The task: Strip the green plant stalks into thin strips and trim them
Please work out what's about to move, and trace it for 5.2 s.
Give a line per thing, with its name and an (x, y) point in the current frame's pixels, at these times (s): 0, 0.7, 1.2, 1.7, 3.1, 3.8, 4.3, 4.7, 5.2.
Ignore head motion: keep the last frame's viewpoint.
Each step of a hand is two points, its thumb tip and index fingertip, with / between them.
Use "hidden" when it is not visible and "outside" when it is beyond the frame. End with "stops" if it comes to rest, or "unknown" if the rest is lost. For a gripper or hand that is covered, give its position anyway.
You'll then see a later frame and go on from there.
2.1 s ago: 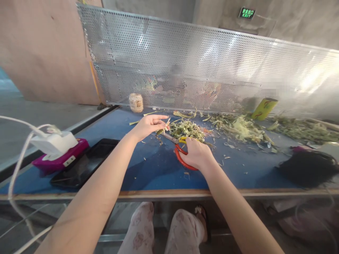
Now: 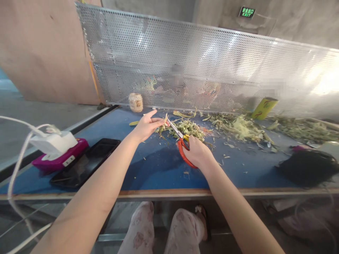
red and yellow handled scissors: (182, 143) (183, 143) (182, 142) (181, 141) (186, 139) (187, 150) stops
split green plant stalk: (164, 123) (164, 125) (163, 126) (162, 127) (162, 135) (155, 116) (167, 124) (167, 122) (172, 127)
left hand: (166, 121)/(157, 109) (165, 123)/(160, 114) (164, 124)/(159, 116) (164, 125)/(159, 117) (167, 130)/(162, 119) (155, 110)/(158, 108) (168, 121)/(169, 112) (167, 120)/(166, 110) (173, 125)/(170, 113)
right hand: (179, 143)/(187, 146) (179, 143)/(189, 144) (179, 142)/(188, 145) (177, 143)/(186, 145) (181, 137)/(190, 142) (185, 151)/(195, 144) (167, 133)/(168, 133) (166, 127)/(165, 132) (175, 128)/(174, 130)

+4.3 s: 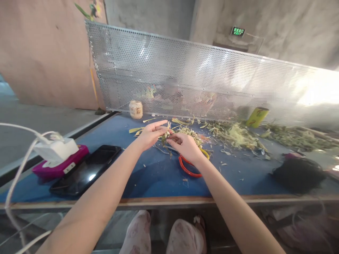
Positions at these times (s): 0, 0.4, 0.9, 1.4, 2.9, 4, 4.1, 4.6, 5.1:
split green plant stalk: (167, 132) (167, 130) (172, 135) (172, 133) (170, 134) (168, 138) (169, 138) (170, 136) (168, 139)
left hand: (168, 129)/(169, 120) (167, 127)/(167, 118) (173, 132)/(170, 121) (172, 133)/(161, 113) (170, 132)/(144, 115) (170, 137)/(154, 115) (169, 137)/(155, 115) (171, 133)/(154, 114) (171, 133)/(157, 116)
right hand: (168, 140)/(168, 140) (167, 135)/(165, 139) (175, 135)/(174, 138) (175, 132)/(173, 133) (172, 133)/(170, 131) (171, 137)/(164, 131) (171, 137)/(165, 132) (173, 134)/(171, 135) (171, 139)/(172, 141)

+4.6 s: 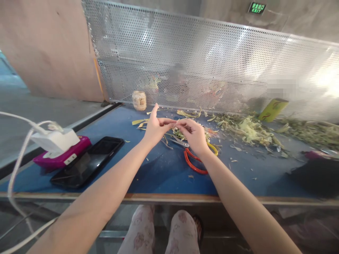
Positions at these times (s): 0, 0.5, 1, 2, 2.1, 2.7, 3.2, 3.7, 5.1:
left hand: (176, 125)/(157, 104) (176, 126)/(161, 107) (176, 127)/(164, 106) (173, 121)/(163, 108) (173, 120)/(163, 109) (176, 124)/(169, 108) (177, 126)/(173, 109) (176, 125)/(172, 109) (172, 122)/(168, 108)
right hand: (178, 127)/(175, 128) (175, 132)/(177, 134) (176, 135)/(175, 138) (178, 129)/(178, 130) (177, 130)/(177, 131) (182, 123)/(182, 125) (182, 125)/(182, 124) (181, 125)/(177, 128) (184, 125)/(181, 127)

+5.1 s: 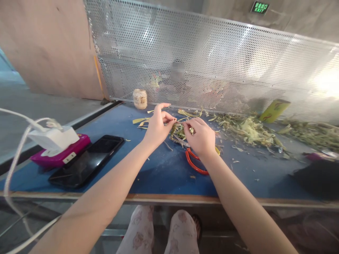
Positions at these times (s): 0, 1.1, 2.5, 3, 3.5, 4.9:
left hand: (174, 121)/(170, 106) (178, 124)/(178, 109) (177, 125)/(177, 111) (177, 125)/(174, 111) (177, 124)/(172, 111) (179, 124)/(172, 113)
right hand: (186, 124)/(183, 127) (188, 125)/(183, 124) (183, 128)/(181, 131) (183, 129)/(183, 131) (185, 129)/(186, 134) (184, 127)/(181, 123)

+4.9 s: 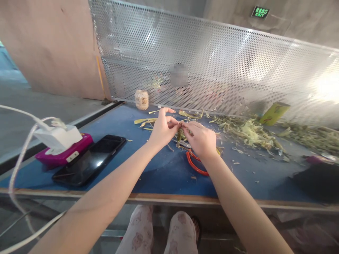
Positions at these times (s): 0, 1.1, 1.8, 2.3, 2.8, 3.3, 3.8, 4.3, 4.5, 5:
right hand: (185, 128)/(182, 124) (185, 129)/(182, 128) (188, 129)/(182, 128) (185, 130)/(180, 127) (187, 130)/(183, 118) (187, 131)/(180, 118) (187, 125)/(189, 116) (186, 127)/(187, 119) (184, 129)/(185, 119) (187, 125)/(185, 123)

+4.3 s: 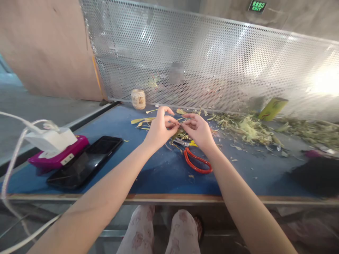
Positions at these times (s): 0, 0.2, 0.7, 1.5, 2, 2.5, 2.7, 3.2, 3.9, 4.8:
left hand: (178, 127)/(172, 116) (177, 127)/(170, 117) (176, 127)/(167, 117) (179, 124)/(166, 116) (176, 121)/(166, 114) (176, 122)/(167, 115) (176, 122)/(169, 115) (175, 123)/(171, 116) (176, 120)/(170, 115) (181, 123)/(169, 116)
right hand: (182, 125)/(183, 118) (180, 128)/(181, 118) (183, 123)/(181, 122) (181, 126)/(181, 129) (182, 122)/(181, 124) (181, 123)/(180, 124) (183, 122)/(182, 123) (182, 122)/(182, 124) (180, 122)/(181, 125) (184, 119)/(183, 123)

